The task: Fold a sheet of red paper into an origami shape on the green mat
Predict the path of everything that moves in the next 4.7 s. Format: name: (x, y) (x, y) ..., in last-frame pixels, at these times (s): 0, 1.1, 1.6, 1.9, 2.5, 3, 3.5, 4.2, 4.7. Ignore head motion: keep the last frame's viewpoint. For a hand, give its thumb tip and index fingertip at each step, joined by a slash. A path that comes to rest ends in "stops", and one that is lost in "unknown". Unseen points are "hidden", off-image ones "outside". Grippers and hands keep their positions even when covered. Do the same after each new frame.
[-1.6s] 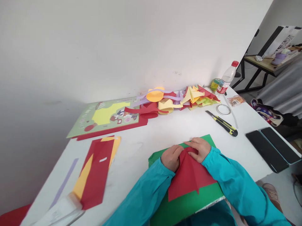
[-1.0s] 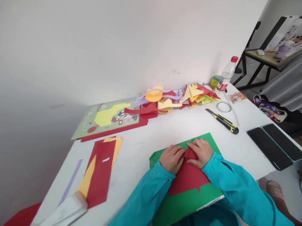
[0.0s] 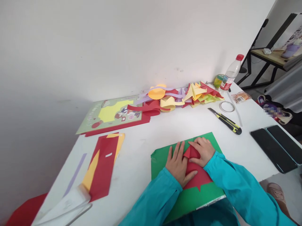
left hand: (197, 171)/(190, 153) (191, 165)/(186, 156) (181, 164)/(182, 154) (181, 165)/(182, 154) (180, 159)/(183, 147) (188, 163)/(192, 154) (183, 168)/(184, 157) (195, 167)/(186, 158) (194, 167)/(188, 151)

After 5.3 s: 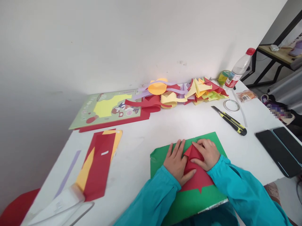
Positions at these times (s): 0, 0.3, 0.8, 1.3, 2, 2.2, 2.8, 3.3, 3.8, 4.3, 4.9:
left hand: (195, 170)/(187, 159) (194, 173)/(186, 158) (181, 167)/(185, 156) (188, 172)/(192, 157) (200, 176)/(194, 153) (201, 175)/(194, 152) (199, 193)/(191, 160) (200, 193)/(189, 166) (197, 192)/(189, 166) (196, 186)/(190, 164) (198, 186)/(187, 165)
right hand: (191, 160)/(192, 143) (191, 160)/(191, 144) (191, 160)/(191, 144) (191, 159)/(191, 144) (196, 154)/(194, 142) (199, 151)/(192, 144) (197, 152)/(191, 145) (189, 157)/(191, 147) (185, 154)/(191, 146) (186, 152)/(191, 146) (189, 152)/(191, 146)

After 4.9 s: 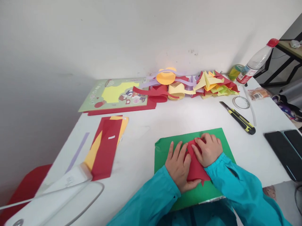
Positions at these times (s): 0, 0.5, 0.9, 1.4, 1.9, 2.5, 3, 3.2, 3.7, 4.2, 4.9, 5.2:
folded red origami paper: (197, 164) (198, 164) (198, 164) (199, 163) (201, 163) (199, 164) (200, 156) stops
left hand: (202, 179)/(192, 157) (200, 177)/(196, 151) (200, 173)/(196, 149) (200, 172)/(194, 155) (201, 170)/(195, 154) (198, 174)/(195, 155) (199, 166)/(194, 146) (198, 160)/(195, 143) (198, 164)/(197, 144) (194, 173)/(194, 152) (188, 166)/(191, 162) (192, 148)/(197, 142)
right hand: (194, 145)/(196, 140) (195, 145)/(196, 140) (198, 145)/(196, 139) (203, 143)/(198, 135) (203, 144)/(198, 136) (201, 144)/(196, 138) (198, 136)/(194, 133) stops

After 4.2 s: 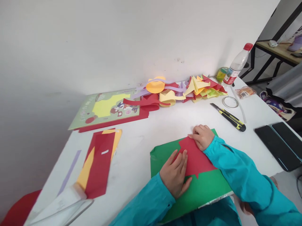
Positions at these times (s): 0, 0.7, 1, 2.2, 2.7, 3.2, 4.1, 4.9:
left hand: (191, 177)/(189, 156) (183, 171)/(186, 166) (185, 152)/(190, 146) (180, 159)/(178, 148) (194, 160)/(190, 142) (189, 165)/(188, 147) (197, 163)/(191, 143) (192, 176)/(187, 153)

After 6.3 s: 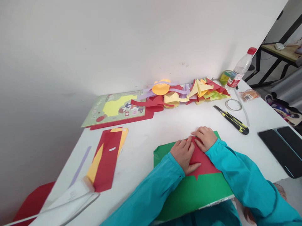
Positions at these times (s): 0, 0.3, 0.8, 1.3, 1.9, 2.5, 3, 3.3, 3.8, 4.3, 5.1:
left hand: (201, 165)/(193, 144) (197, 168)/(191, 146) (196, 168)/(191, 147) (186, 172)/(184, 149) (194, 160)/(189, 141) (186, 167)/(184, 149) (188, 171)/(186, 152) (190, 172)/(188, 155) (186, 172)/(190, 158) (188, 163)/(189, 160) (193, 158)/(190, 154)

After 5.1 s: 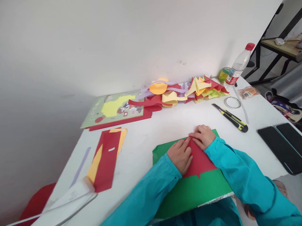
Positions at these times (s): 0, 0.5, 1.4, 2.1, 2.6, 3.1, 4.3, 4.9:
left hand: (191, 157)/(189, 152) (189, 164)/(189, 159) (187, 175)/(187, 170) (187, 151)/(190, 144) (181, 155)/(185, 147) (177, 158)/(182, 149) (186, 167)/(184, 152) (186, 165)/(182, 151)

